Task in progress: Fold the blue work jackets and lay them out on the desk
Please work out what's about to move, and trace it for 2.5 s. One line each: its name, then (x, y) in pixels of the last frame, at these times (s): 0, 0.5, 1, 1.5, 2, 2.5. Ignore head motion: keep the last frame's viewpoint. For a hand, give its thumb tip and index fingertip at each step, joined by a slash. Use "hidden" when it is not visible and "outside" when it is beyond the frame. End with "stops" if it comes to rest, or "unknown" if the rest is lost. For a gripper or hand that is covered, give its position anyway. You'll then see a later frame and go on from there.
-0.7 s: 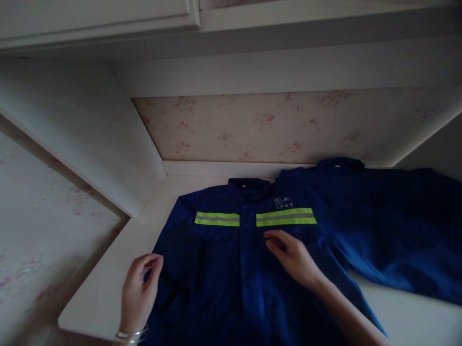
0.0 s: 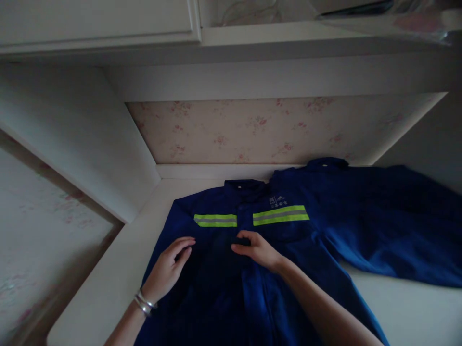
blue work jacket with reflective stripes: (242, 264) (244, 267) (248, 271) (249, 266) (253, 267) hidden
left hand: (190, 249)/(195, 243) (212, 235)/(213, 229) (209, 228)/(208, 229) (248, 264)/(249, 244) (287, 303)/(284, 270) (271, 278)/(264, 257)
right hand: (232, 247)/(238, 250) (295, 305)/(272, 273) (271, 307)/(270, 294) (388, 277)/(377, 274) outside/(454, 261) unknown

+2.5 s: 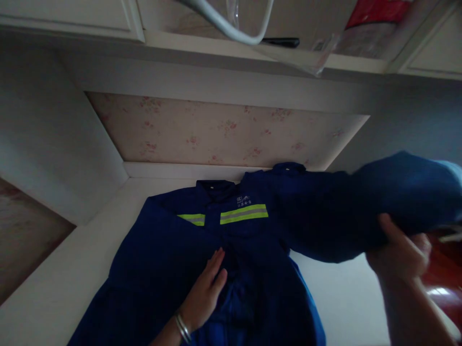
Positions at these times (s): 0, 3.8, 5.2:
blue work jacket with reflective stripes: hidden (204, 282) (212, 245)

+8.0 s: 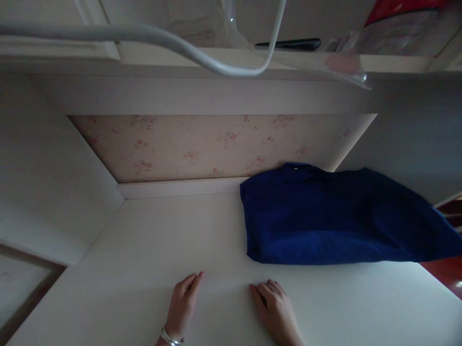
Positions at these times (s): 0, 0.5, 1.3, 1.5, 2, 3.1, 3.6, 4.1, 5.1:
blue work jacket with reflective stripes: (332, 216) (332, 216) (332, 216) (332, 216) (332, 216) (330, 220) (339, 233) (325, 277) (139, 294)
left hand: (201, 275)/(191, 294) (202, 275)/(190, 295) (203, 275)/(193, 295) (203, 274)/(193, 294) (203, 275)/(193, 294) (256, 220)/(252, 220) (261, 270)/(260, 271) (256, 248)/(243, 236) (127, 254)/(125, 243)

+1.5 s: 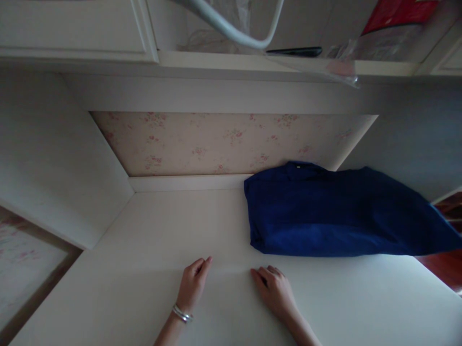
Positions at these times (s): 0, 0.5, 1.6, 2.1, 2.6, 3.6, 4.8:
blue work jacket with reflective stripes: (336, 211) (336, 211) (330, 213) (337, 218) (325, 267) (155, 271) (174, 251)
left hand: (211, 258)/(201, 276) (211, 259)/(201, 277) (260, 213)/(256, 213) (266, 250)/(264, 254) (260, 238)/(247, 227) (141, 238)/(138, 230) (222, 243)/(222, 234)

